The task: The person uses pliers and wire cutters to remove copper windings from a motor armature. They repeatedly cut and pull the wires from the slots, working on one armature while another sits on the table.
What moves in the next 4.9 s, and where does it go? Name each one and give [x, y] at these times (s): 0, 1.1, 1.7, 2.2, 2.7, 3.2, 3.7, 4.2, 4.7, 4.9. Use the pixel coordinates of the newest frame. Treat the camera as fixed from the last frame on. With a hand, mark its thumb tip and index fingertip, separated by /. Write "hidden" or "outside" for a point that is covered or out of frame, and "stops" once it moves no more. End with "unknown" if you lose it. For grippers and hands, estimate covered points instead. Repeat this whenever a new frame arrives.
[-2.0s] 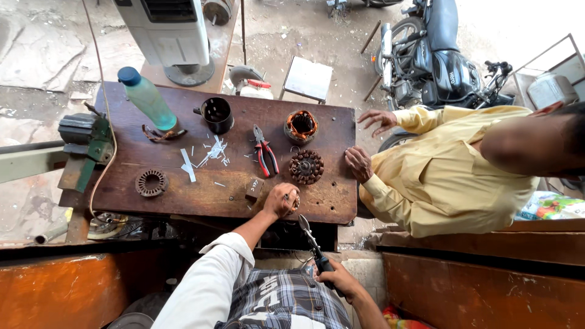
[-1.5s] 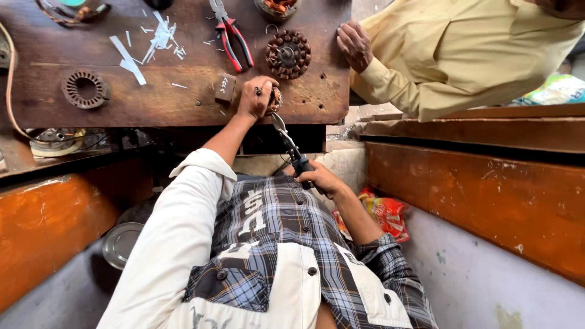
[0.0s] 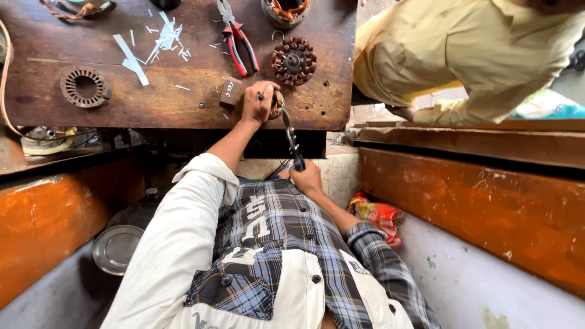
left hand: [270, 88]/[276, 90] [270, 87]/[275, 88] [270, 94]/[274, 92] [274, 99]/[277, 94] [274, 98]/[278, 94] [272, 96]/[277, 91] [272, 97]/[277, 94] [266, 89]/[266, 78] [269, 92]/[276, 89] [268, 93]/[276, 90]
right hand: [291, 169]/[296, 167] [286, 166]/[293, 154] [294, 181]/[291, 175] [295, 173]/[295, 169] [290, 173]/[292, 162] [288, 173]/[293, 158] [286, 171]/[302, 149] [292, 175]/[297, 153] [294, 176]/[288, 171] [294, 174]/[288, 172]

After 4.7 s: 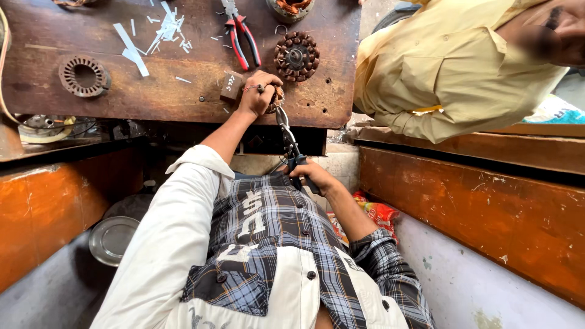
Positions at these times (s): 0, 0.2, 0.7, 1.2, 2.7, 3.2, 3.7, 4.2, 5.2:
small copper-wound motor armature: [272, 96] [273, 95] [276, 102] [274, 97] [279, 104] [277, 101] [282, 104] [280, 98] [277, 101]
left hand: [271, 88]/[279, 84] [271, 88]/[279, 85] [272, 92]/[281, 92] [272, 93]/[281, 91] [275, 85]/[275, 82] [281, 100]/[284, 96] [281, 102]/[284, 99] [284, 98]/[287, 95] [279, 98]/[282, 96]
right hand: [294, 173]/[287, 168] [293, 171]/[287, 168] [295, 173]/[293, 156] [286, 166]/[292, 166] [294, 177]/[296, 160] [297, 172]/[295, 166] [295, 171]/[295, 159] [292, 162]/[299, 158] [289, 160]/[295, 159]

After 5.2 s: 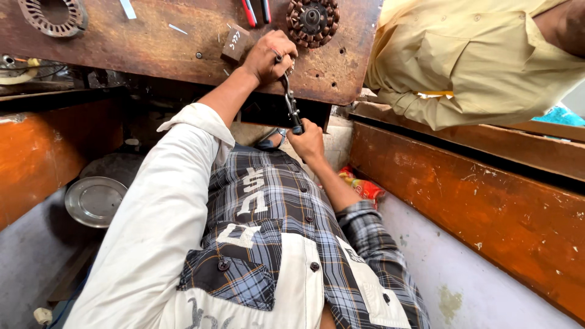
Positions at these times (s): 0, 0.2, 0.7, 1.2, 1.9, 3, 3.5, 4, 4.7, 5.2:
small copper-wound motor armature: [285, 64] [282, 62] [276, 52] [283, 59] [279, 62] [282, 57] [281, 56] [282, 62] stops
black-handled metal snips: [292, 108] [294, 115] [292, 111] [290, 116] [285, 111] [290, 112] [284, 104] [293, 120] [296, 118] [297, 116]
left hand: [288, 61]/[291, 58] [282, 47]/[281, 38] [282, 48]/[285, 45] [282, 47]/[286, 46] [279, 51]/[284, 47] [282, 51]/[285, 44] [283, 53]/[284, 45] [283, 49]/[283, 48] [285, 58]/[286, 52] [286, 60]/[288, 53]
right hand: [289, 131]/[296, 130] [289, 142]/[294, 132] [296, 149]/[290, 139] [293, 147]/[285, 140] [284, 139]/[285, 133] [287, 142]/[286, 136] [286, 132]/[293, 127] [293, 150]/[287, 140] [297, 144]/[291, 138] [300, 143]/[293, 136]

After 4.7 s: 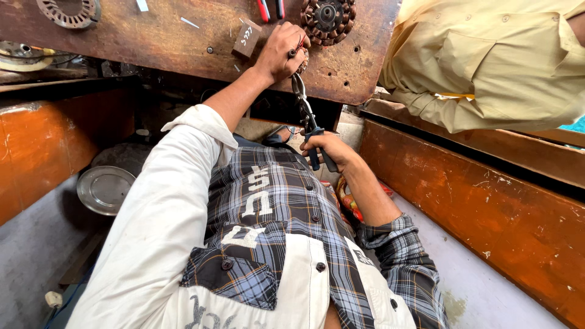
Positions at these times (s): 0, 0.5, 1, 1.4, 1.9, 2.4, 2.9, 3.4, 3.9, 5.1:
black-handled metal snips: [308, 117] [310, 115] [309, 111] [299, 105] [296, 111] [296, 100] [295, 101] [300, 120] stops
right hand: [308, 144]/[302, 136] [311, 143]/[305, 134] [303, 140]/[308, 126] [295, 128]/[305, 128] [295, 136]/[305, 117] [296, 132]/[304, 123] [295, 128]/[303, 126] [300, 149]/[290, 132] [303, 142]/[293, 138] [298, 150]/[291, 140]

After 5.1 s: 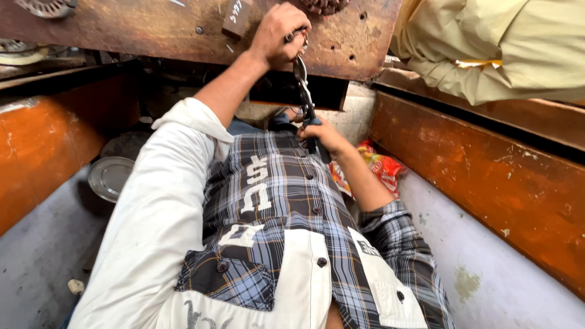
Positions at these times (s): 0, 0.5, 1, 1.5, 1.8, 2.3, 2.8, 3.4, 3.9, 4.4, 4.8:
small copper-wound motor armature: [297, 42] [293, 45] [293, 28] [285, 36] [279, 48] [280, 49] [287, 34] [292, 35] [298, 28] [300, 34] [299, 38]
black-handled metal snips: [306, 101] [304, 96] [297, 84] [286, 92] [295, 112] [319, 121] [308, 99] [308, 95] [310, 86] [304, 87] [306, 98]
left hand: [299, 39]/[303, 31] [299, 45]/[302, 37] [294, 23]/[294, 8] [294, 34]/[292, 17] [277, 38]/[279, 31] [281, 40]/[278, 32] [298, 27]/[303, 16] [298, 36]/[305, 26] [306, 34]/[310, 23] [304, 35]/[311, 24] [300, 38]/[307, 28]
right hand: [304, 134]/[298, 122] [304, 128]/[303, 119] [296, 113]/[304, 108] [280, 120]/[287, 114] [285, 139]/[290, 125] [305, 152]/[308, 136] [307, 136]/[304, 127] [309, 126]/[310, 122] [309, 125]/[310, 105] [299, 116]/[304, 116] [304, 129]/[303, 126]

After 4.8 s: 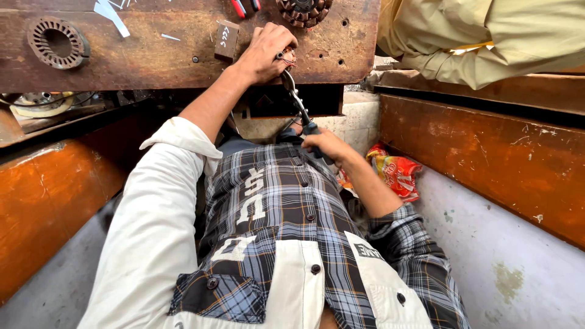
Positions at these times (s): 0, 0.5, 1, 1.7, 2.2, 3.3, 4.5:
small copper-wound motor armature: [284, 58] [281, 53] [275, 46] [276, 51] [280, 49] [250, 61] [217, 68]
black-handled metal snips: [301, 111] [294, 100] [298, 110] [295, 113] [291, 109] [317, 98] [48, 24]
left hand: [286, 57]/[291, 47] [286, 52]/[288, 37] [276, 37]/[278, 26] [278, 40]/[284, 37] [286, 43]/[285, 35] [261, 79]/[229, 45] [97, 178]/[94, 178]
right hand: [303, 142]/[302, 139] [294, 125]/[300, 124] [298, 146]/[294, 133] [298, 144]/[292, 138] [291, 139]/[288, 138] [308, 128]/[320, 100] [80, 10]/outside

